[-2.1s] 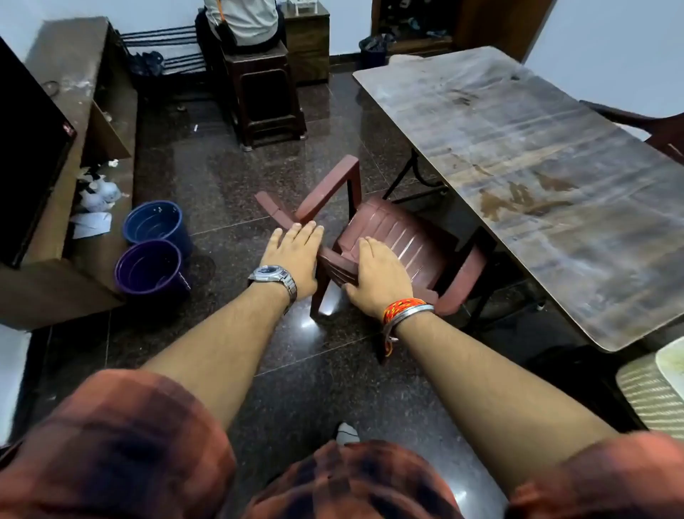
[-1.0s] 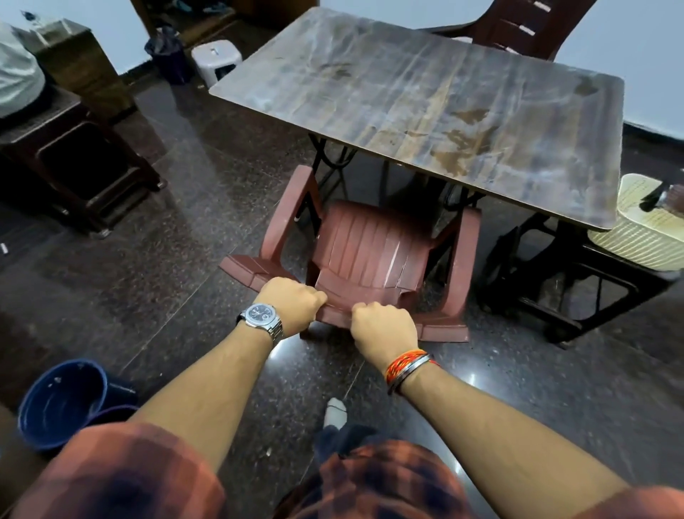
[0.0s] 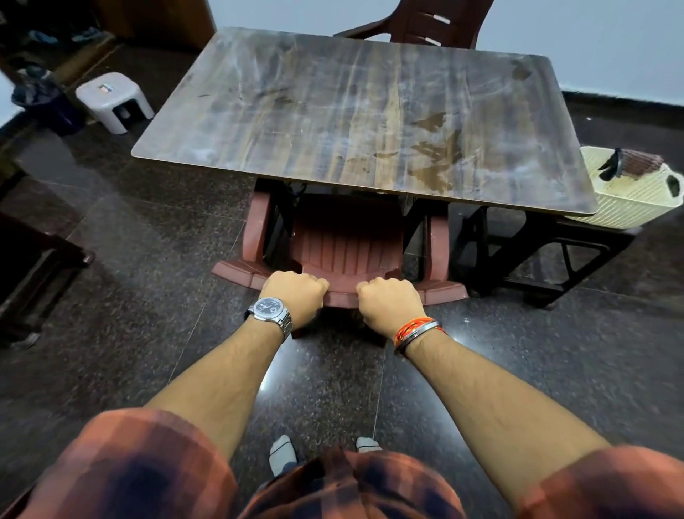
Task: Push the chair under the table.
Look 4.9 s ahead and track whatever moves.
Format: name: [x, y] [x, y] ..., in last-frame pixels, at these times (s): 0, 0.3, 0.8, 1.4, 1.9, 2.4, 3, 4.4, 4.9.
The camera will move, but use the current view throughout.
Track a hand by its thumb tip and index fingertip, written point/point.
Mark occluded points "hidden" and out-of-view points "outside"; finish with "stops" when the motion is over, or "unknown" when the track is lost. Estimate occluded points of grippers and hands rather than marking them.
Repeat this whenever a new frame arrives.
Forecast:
maroon plastic armchair: [344, 257] [344, 246] [346, 247] [347, 245] [385, 33] stops
left hand: [313, 291]/[314, 289] [315, 275]/[315, 274] [315, 276]/[316, 274] [323, 289]/[319, 277] [188, 219]/[181, 187] [97, 136]/[84, 105] [100, 58]/[100, 38] outside outside
right hand: [366, 294]/[366, 291] [367, 278]/[367, 274] [367, 282]/[367, 277] [350, 298]/[358, 277] [207, 218]/[219, 182] [121, 136]/[135, 103] [119, 61]/[137, 41] outside outside

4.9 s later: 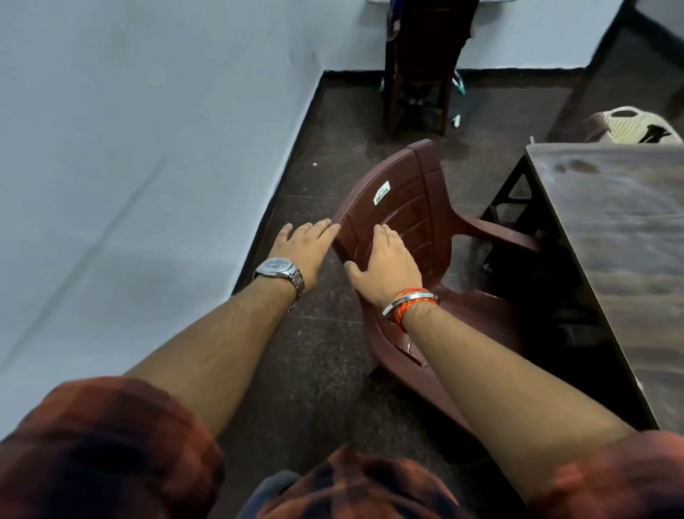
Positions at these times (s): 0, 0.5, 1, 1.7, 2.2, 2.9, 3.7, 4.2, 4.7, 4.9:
maroon plastic armchair with sticker: [433, 273] [424, 275] [424, 281] [463, 329] [468, 336] [508, 346] [509, 348] [516, 264] stops
left hand: [310, 274]/[335, 220] [366, 193]/[390, 193] [369, 193]/[370, 197] [374, 283]/[388, 285] [400, 263]/[407, 269] [441, 269]/[445, 273] [434, 271]/[443, 274] [452, 206]/[485, 210] [505, 120]/[517, 112] [531, 116]/[544, 107]
right hand: [349, 263]/[381, 227] [338, 191]/[381, 192] [359, 198]/[379, 201] [375, 310]/[394, 305] [399, 310]/[406, 316] [446, 327]/[453, 332] [429, 316]/[448, 325] [471, 214]/[502, 222] [515, 117]/[545, 119] [548, 111]/[575, 113]

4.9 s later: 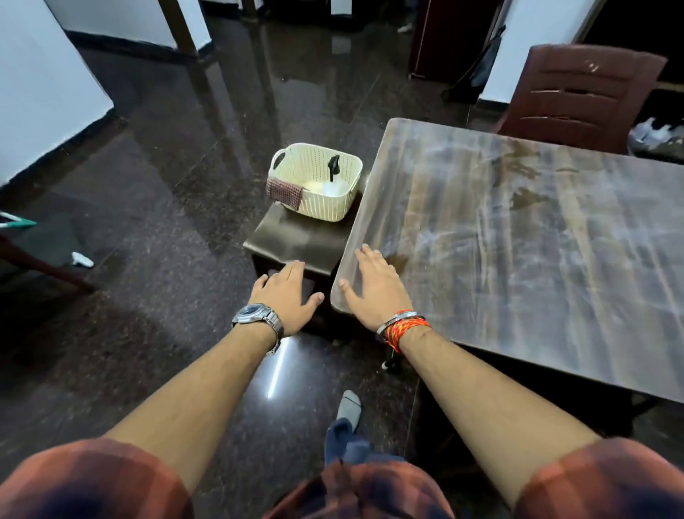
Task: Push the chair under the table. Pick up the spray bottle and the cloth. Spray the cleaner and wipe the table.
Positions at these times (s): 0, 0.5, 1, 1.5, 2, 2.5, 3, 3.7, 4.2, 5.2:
white spray bottle with black trigger: [333, 178] [333, 178] [326, 165] [306, 156] [270, 147] [268, 160] [336, 153] [418, 191] [412, 192] [396, 200]
red checkered cloth: [284, 193] [284, 193] [284, 193] [284, 193] [296, 192] [293, 185] [386, 168] [478, 195] [467, 194] [467, 194]
left hand: [321, 291]/[301, 260] [309, 209]/[297, 187] [300, 183]/[300, 164] [306, 165]/[302, 144] [280, 140]/[271, 138] [284, 140]/[283, 142] [367, 120]/[362, 135] [455, 156]/[438, 164] [444, 168]/[436, 166] [430, 174]/[419, 171]
right hand: [342, 278]/[358, 248] [321, 189]/[337, 179] [322, 158]/[336, 162] [310, 139]/[310, 138] [291, 182]/[303, 189] [304, 169]/[301, 173] [398, 157]/[395, 157] [501, 182]/[497, 186] [489, 178]/[487, 184] [490, 177]/[481, 182]

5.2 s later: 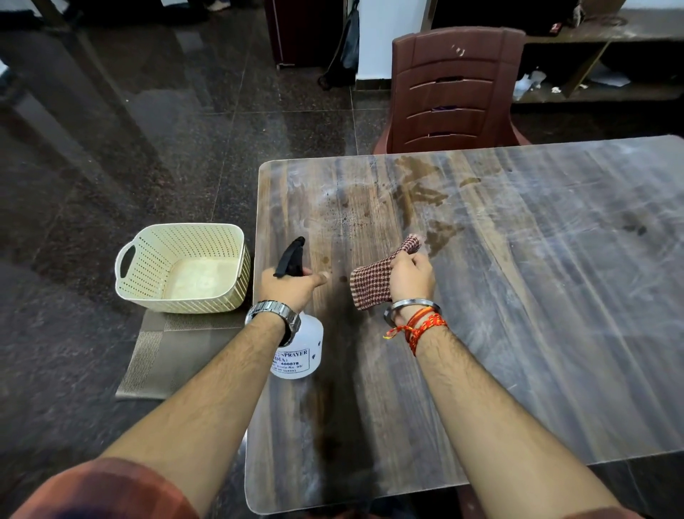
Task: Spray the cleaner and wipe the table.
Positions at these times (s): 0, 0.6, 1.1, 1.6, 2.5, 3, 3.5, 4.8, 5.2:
white spray bottle with black trigger: [294, 321] [292, 382] [275, 451] [260, 475] [262, 434] [274, 344] [258, 284] [249, 233] [260, 245]
red checkered cloth: [381, 278] [404, 321] [391, 380] [399, 376] [395, 374] [395, 310] [337, 246] [285, 171] [426, 194]
left hand: [327, 272]/[311, 276] [325, 322]/[297, 327] [313, 384]/[289, 394] [316, 407]/[283, 395] [300, 374]/[280, 373] [317, 296]/[298, 293] [291, 243]/[279, 236] [278, 194]/[272, 201] [290, 201]/[283, 213]
right hand: [401, 256]/[393, 265] [428, 287]/[422, 298] [384, 375]/[388, 370] [374, 395]/[380, 368] [373, 381]/[378, 363] [369, 311]/[377, 291] [311, 256]/[316, 235] [270, 187]/[261, 169] [396, 193]/[409, 178]

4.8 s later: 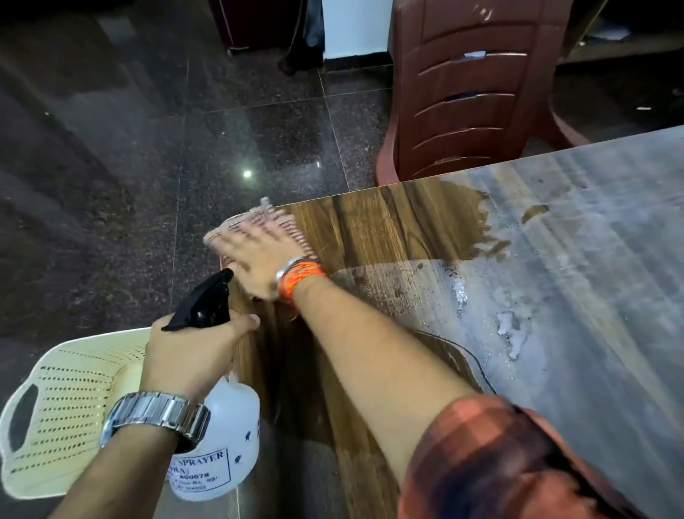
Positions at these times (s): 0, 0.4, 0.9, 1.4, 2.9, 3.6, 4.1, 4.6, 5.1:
white spray bottle with black trigger: [212, 407] [236, 439] outside outside outside outside outside outside [675, 494]
red checkered cloth: [260, 238] [486, 249] [483, 314] [299, 509] outside [299, 419] outside outside outside
left hand: [256, 309]/[246, 323] [281, 329]/[271, 350] [293, 498]/outside outside outside outside outside outside outside
right hand: [239, 265]/[222, 236] [436, 247]/[448, 218] [440, 330]/[437, 288] outside outside [256, 460]/[252, 406] [649, 430]/[652, 383] outside outside

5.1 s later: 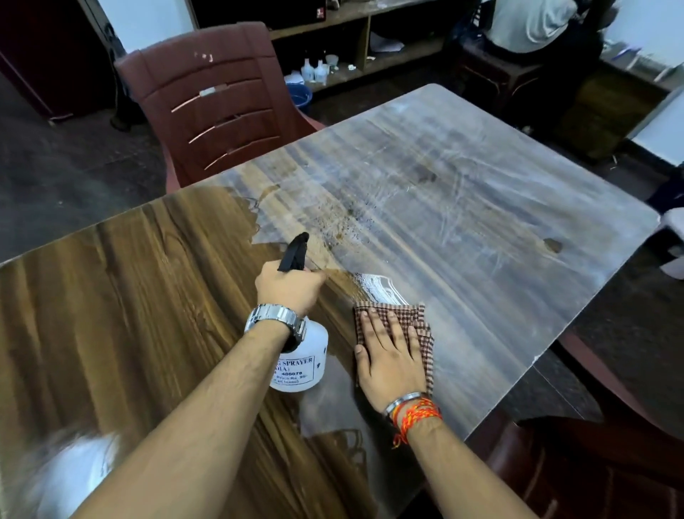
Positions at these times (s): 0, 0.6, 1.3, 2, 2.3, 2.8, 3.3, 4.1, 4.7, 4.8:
white spray bottle with black trigger: [296, 332] [269, 309] [233, 293] [256, 366] [262, 421] outside outside [578, 376] [591, 314] [597, 306]
red checkered cloth: [394, 340] [379, 295] [272, 248] [363, 326] [380, 379] [502, 349] [496, 356] [542, 309] [557, 246] [563, 234]
left hand: [324, 272]/[313, 280] [309, 253]/[296, 257] [255, 228]/[243, 239] [285, 294]/[275, 305] [286, 338]/[276, 350] [332, 447]/[324, 463] [454, 411]/[451, 434] [564, 301]/[572, 317] [567, 253]/[568, 264] [576, 244]/[570, 256]
right hand: [361, 344]/[365, 309] [348, 297]/[353, 268] [246, 279]/[241, 263] [348, 356]/[336, 323] [354, 412]/[351, 369] [477, 355]/[471, 321] [477, 374]/[465, 339] [533, 334]/[511, 303] [551, 260]/[530, 237] [556, 245]/[535, 224]

